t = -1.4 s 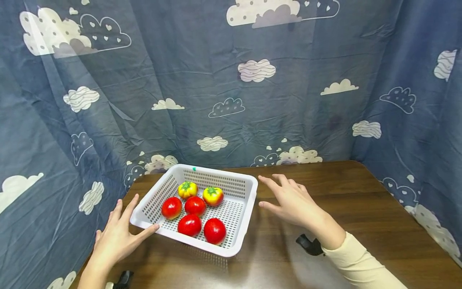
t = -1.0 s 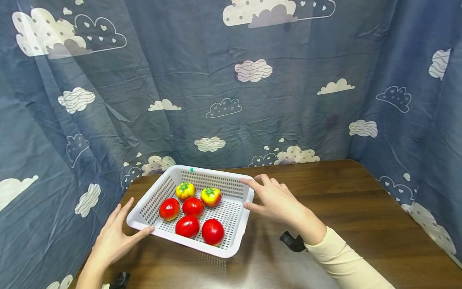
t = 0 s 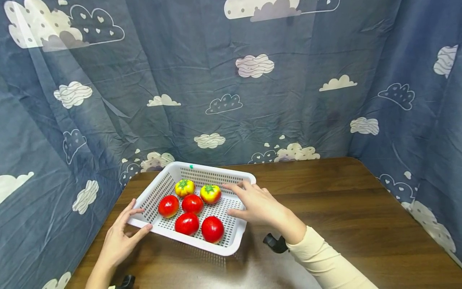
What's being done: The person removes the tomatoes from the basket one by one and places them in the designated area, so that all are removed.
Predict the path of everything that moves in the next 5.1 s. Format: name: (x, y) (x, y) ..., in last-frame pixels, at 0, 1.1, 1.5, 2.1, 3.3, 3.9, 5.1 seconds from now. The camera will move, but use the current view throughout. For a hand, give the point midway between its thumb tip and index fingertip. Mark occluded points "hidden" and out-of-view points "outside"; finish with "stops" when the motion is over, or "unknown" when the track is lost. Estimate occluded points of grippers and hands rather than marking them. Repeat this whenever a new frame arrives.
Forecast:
red and yellow tomato: (212, 229) (212, 229) (212, 229) (211, 228) (210, 223) (210, 224) (217, 206)
left hand: (157, 217) (147, 219) stops
right hand: (232, 199) (221, 214) (216, 231) (217, 232) (219, 220) (216, 223) (223, 205)

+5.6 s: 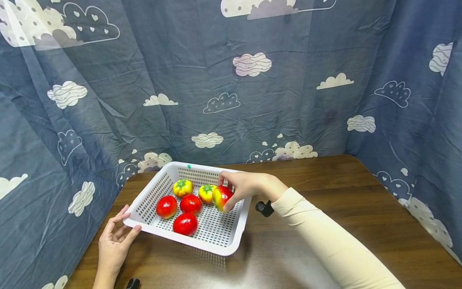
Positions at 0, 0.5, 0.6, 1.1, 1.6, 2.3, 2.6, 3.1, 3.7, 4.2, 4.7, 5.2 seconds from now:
red and yellow tomato: (223, 198) (232, 186) (234, 185) (245, 178) (251, 176) (258, 176) (264, 177) (273, 179) (274, 189) stops
right hand: (229, 197) (236, 187) (238, 185) (249, 177) (258, 175) (263, 176) (271, 177) (280, 179) (282, 188) stops

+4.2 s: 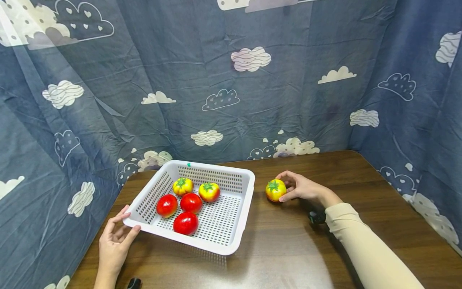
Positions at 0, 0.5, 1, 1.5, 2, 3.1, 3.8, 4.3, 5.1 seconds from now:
right hand: (284, 190) (284, 188) (284, 186) (286, 186) (289, 184) (267, 166) (231, 175) (210, 190) (195, 219)

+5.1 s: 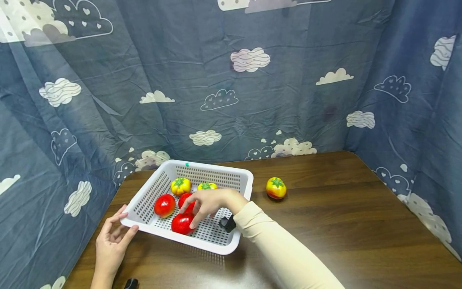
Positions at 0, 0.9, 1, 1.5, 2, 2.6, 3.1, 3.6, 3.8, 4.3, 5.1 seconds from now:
red and yellow tomato: (183, 223) (179, 224) (180, 224) (181, 224) (181, 225) (184, 221) (185, 212) (191, 204) (194, 203) (195, 200) (207, 196)
right hand: (193, 218) (191, 224) (191, 225) (191, 224) (189, 222) (187, 220) (190, 210) (197, 202) (199, 200) (199, 197) (214, 195)

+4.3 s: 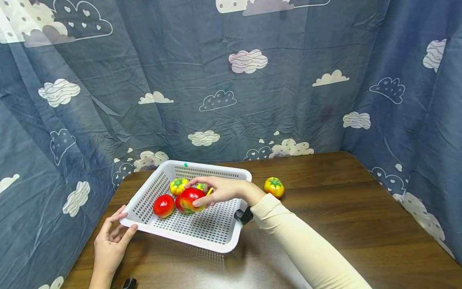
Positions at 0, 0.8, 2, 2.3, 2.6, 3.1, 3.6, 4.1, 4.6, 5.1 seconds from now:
red and yellow tomato: (193, 200) (206, 195) (229, 186) (234, 183) (241, 181) (258, 179) (279, 178) (292, 181) (297, 182) (299, 186)
right hand: (198, 196) (213, 194) (234, 183) (241, 179) (248, 178) (265, 175) (287, 174) (301, 177) (304, 178) (306, 183)

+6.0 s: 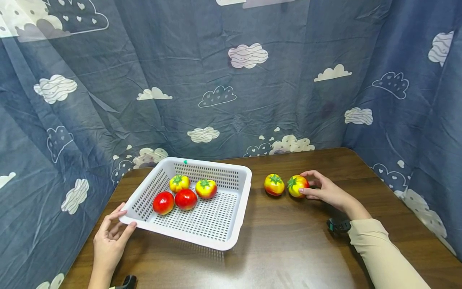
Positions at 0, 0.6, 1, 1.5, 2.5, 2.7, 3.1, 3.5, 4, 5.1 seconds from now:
right hand: (305, 182) (304, 183) (308, 183) (309, 184) (307, 183) (308, 183) (308, 183) (309, 180) (306, 172) (280, 161)

